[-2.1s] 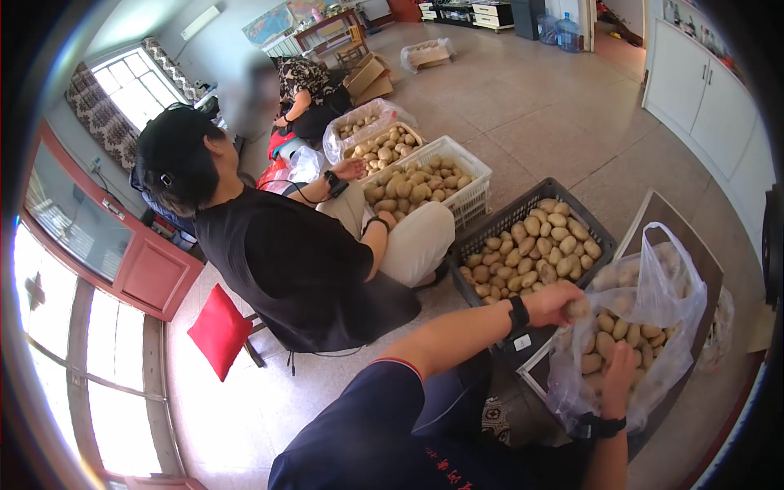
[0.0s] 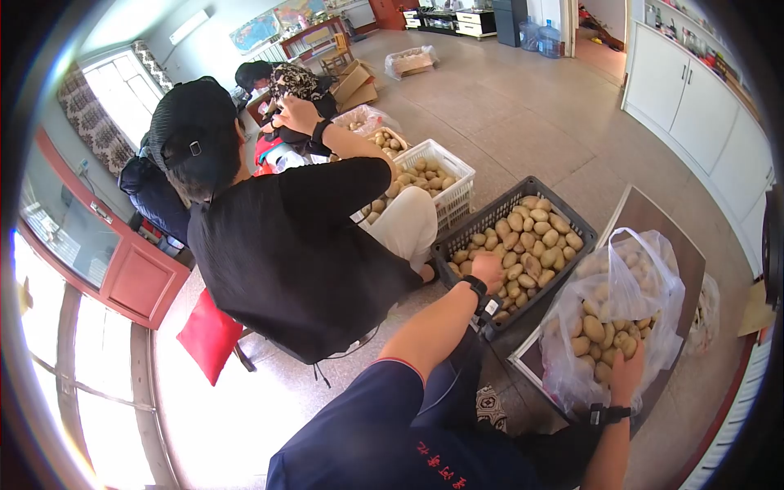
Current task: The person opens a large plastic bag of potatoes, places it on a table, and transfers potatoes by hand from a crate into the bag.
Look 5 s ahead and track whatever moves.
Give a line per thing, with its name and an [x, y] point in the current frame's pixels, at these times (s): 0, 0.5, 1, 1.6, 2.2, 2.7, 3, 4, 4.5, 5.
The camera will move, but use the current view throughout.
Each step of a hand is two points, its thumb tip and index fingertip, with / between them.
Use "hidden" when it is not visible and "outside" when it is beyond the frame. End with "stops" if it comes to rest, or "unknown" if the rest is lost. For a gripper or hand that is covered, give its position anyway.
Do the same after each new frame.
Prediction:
oblong yellow potato: [628, 347] [611, 332] [578, 315] [542, 284] [508, 275] hidden hidden hidden hidden hidden
oval tan potato: hidden hidden hidden hidden [595, 325] [592, 322] [596, 327] [562, 325] [547, 296] [514, 276]
left hand: [502, 260]/[502, 259] [548, 273]/[547, 270] [576, 300]/[577, 308] [545, 271]/[548, 275] [512, 268]/[513, 265] [486, 288]/[489, 280] [526, 266]/[526, 265] [574, 306]/[574, 314] [553, 282]/[553, 286] [515, 266]/[515, 264]
right hand: [622, 350]/[637, 334] [608, 338]/[614, 322] [585, 313]/[584, 307] [613, 336]/[619, 327] [603, 340]/[602, 321] [599, 332]/[598, 316] [594, 337]/[606, 320] [579, 314]/[568, 328] [596, 338]/[597, 336] [583, 362]/[594, 351]

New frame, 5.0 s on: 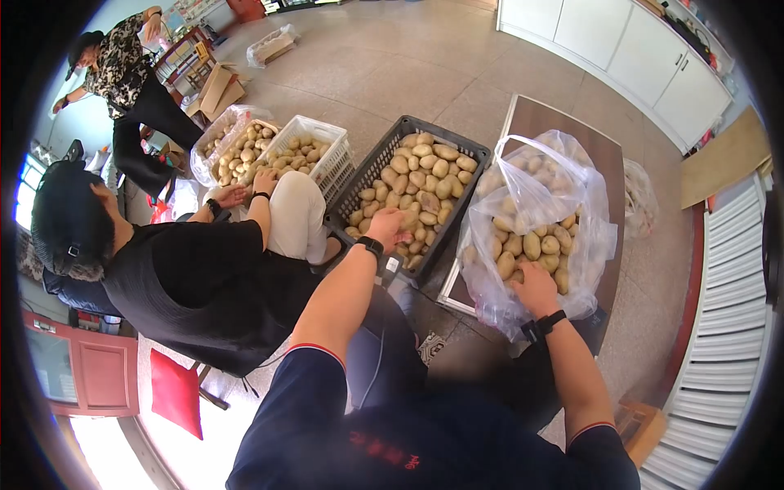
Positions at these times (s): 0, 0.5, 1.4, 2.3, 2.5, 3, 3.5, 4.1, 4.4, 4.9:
oval tan potato: hidden hidden [510, 255] [464, 246] [459, 235] [422, 228] [401, 220] hidden hidden hidden
large yellow potato: hidden hidden hidden hidden hidden hidden hidden hidden [512, 285] [528, 262]
left hand: [405, 210]/[406, 207] [395, 213]/[397, 210] [400, 209]/[402, 206] [471, 238]/[473, 237] [463, 228]/[463, 230] [420, 208]/[419, 216] [406, 213]/[403, 214] [394, 232]/[393, 225] [403, 211]/[399, 207] [443, 212]/[440, 209]
right hand: [515, 281]/[522, 265] [511, 285]/[524, 264] [512, 266]/[513, 244] [482, 227]/[473, 249] [501, 236]/[496, 248] [516, 286]/[522, 271] [513, 295]/[515, 271] [513, 295]/[516, 272] [518, 294]/[521, 275] [521, 271]/[535, 254]

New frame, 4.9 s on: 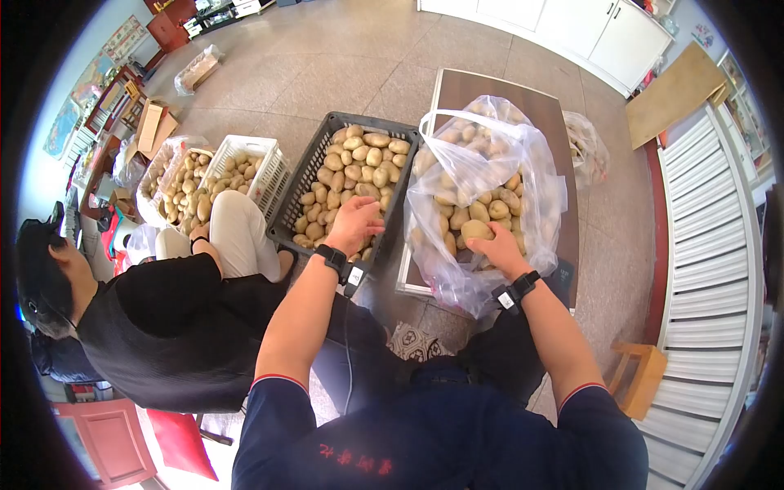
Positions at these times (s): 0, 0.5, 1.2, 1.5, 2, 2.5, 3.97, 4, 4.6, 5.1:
large yellow potato: [477, 232] [451, 242] [393, 220] [365, 209] [331, 218] [326, 224] hidden hidden hidden hidden
oval yellow potato: hidden hidden hidden hidden hidden hidden [459, 215] [457, 216] [417, 230] [405, 222]
left hand: [377, 200]/[375, 198] [410, 213]/[411, 214] [386, 196]/[399, 203] [356, 189]/[364, 192] [323, 201]/[323, 203] [328, 216]/[318, 212] [391, 201]/[390, 195] [393, 202]/[392, 196] [418, 224]/[422, 213] [406, 213]/[412, 208]
right hand: [471, 242]/[483, 222] [462, 216]/[447, 236] [455, 221]/[449, 224] [484, 230]/[489, 215] [472, 227]/[477, 202] [470, 230]/[474, 207] [460, 221]/[460, 201] [457, 221]/[456, 200] [428, 209]/[420, 235] [452, 221]/[453, 223]

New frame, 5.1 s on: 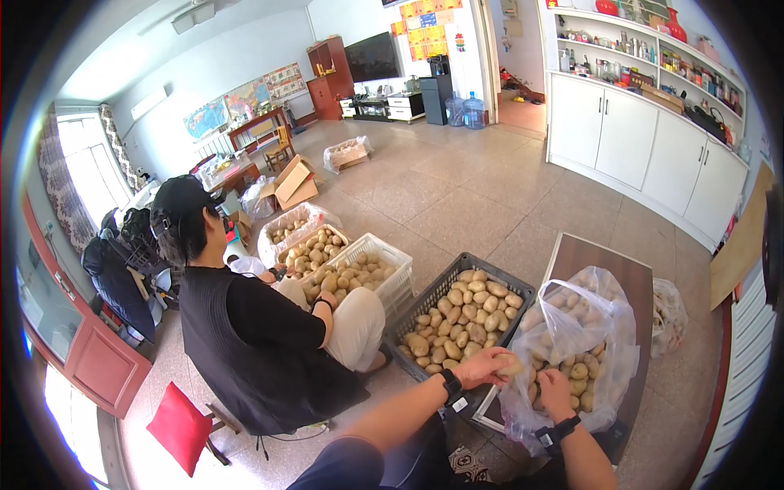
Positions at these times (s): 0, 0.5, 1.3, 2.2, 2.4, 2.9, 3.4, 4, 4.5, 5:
oval yellow potato: [508, 365] [477, 344] hidden hidden hidden hidden hidden hidden hidden hidden
oval yellow potato: hidden hidden hidden hidden hidden [564, 379] [522, 370] [508, 367] [470, 340] [441, 338]
left hand: [512, 358]/[517, 355] [477, 334]/[479, 331] [446, 334]/[442, 328] [445, 348]/[433, 346] [443, 343]/[434, 341] [467, 330]/[463, 328] [510, 347]/[513, 352] [510, 352]/[513, 355] [469, 330]/[470, 330] [443, 344]/[440, 338]
right hand: [541, 373]/[542, 375] [549, 395]/[557, 380] [565, 398]/[570, 390] [560, 402]/[573, 390] [559, 399]/[572, 387] [570, 374]/[569, 374] [538, 356]/[527, 369] [530, 368]/[529, 368] [570, 393]/[578, 382] [567, 405]/[573, 394]

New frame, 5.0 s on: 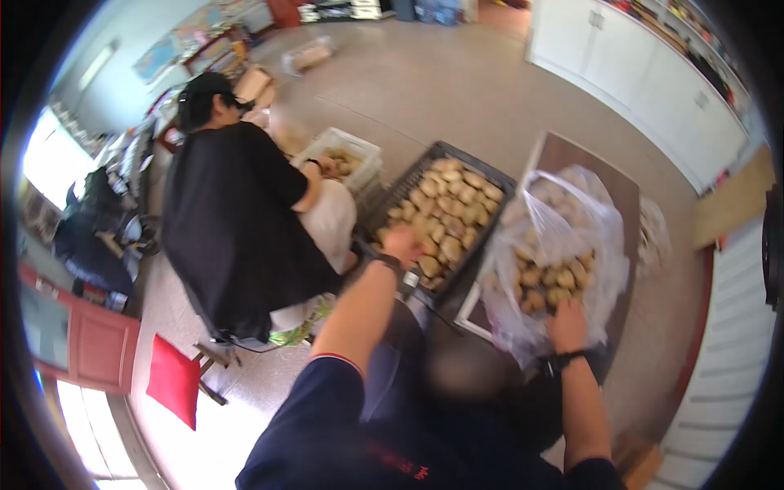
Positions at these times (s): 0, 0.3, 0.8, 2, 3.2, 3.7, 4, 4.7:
round tan potato: hidden hidden hidden [513, 289] [433, 242] [419, 241] hidden hidden
left hand: [418, 239]/[415, 233] [418, 246]/[409, 237] [416, 246]/[403, 242] [491, 249]/[490, 255] [433, 228]/[432, 224] [422, 232]/[419, 227] [419, 233]/[417, 229] [417, 246]/[417, 237]
right hand: [556, 314]/[562, 303] [557, 316]/[559, 312] [549, 326]/[556, 317] [526, 275]/[513, 277] [560, 287]/[567, 269] [563, 284]/[566, 269] [558, 285]/[559, 273] [549, 291]/[556, 276]

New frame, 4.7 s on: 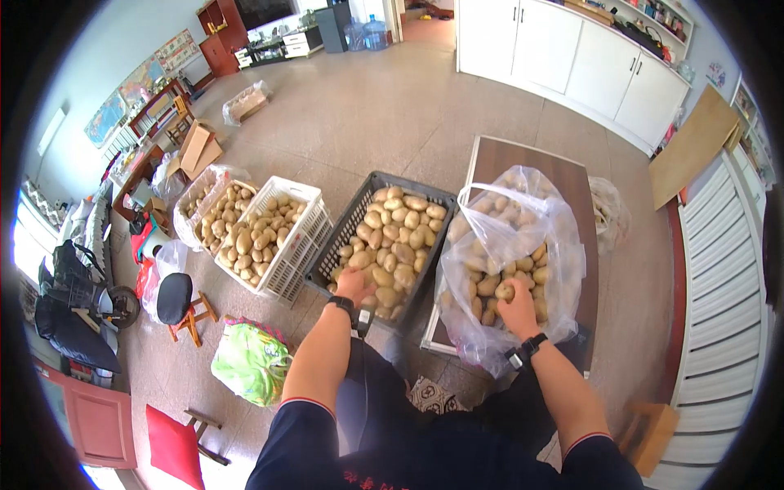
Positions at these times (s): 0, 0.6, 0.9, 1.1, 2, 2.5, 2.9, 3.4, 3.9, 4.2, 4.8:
small yellow potato: [505, 292] [484, 294] [462, 292] [445, 289] [395, 273] hidden hidden hidden hidden hidden hidden
large oblong yellow potato: hidden hidden hidden hidden hidden hidden hidden hidden [505, 295] [485, 297] [441, 302]
left hand: [370, 280]/[369, 272] [386, 260]/[384, 255] [433, 272]/[434, 265] [445, 284]/[447, 274] [392, 260]/[394, 254] [369, 261]/[371, 258] [367, 263]/[365, 260] [378, 280]/[364, 275] [406, 258]/[405, 256] [436, 272]/[437, 272] [445, 283]/[447, 287]
right hand: [505, 296]/[509, 281] [494, 282]/[481, 291] [471, 277]/[458, 287] [461, 280]/[449, 289] [506, 304]/[515, 286] [513, 308]/[521, 292] [515, 314]/[520, 293] [512, 313]/[521, 289] [510, 290]/[505, 287] [496, 287]/[480, 293] [457, 289]/[451, 301]

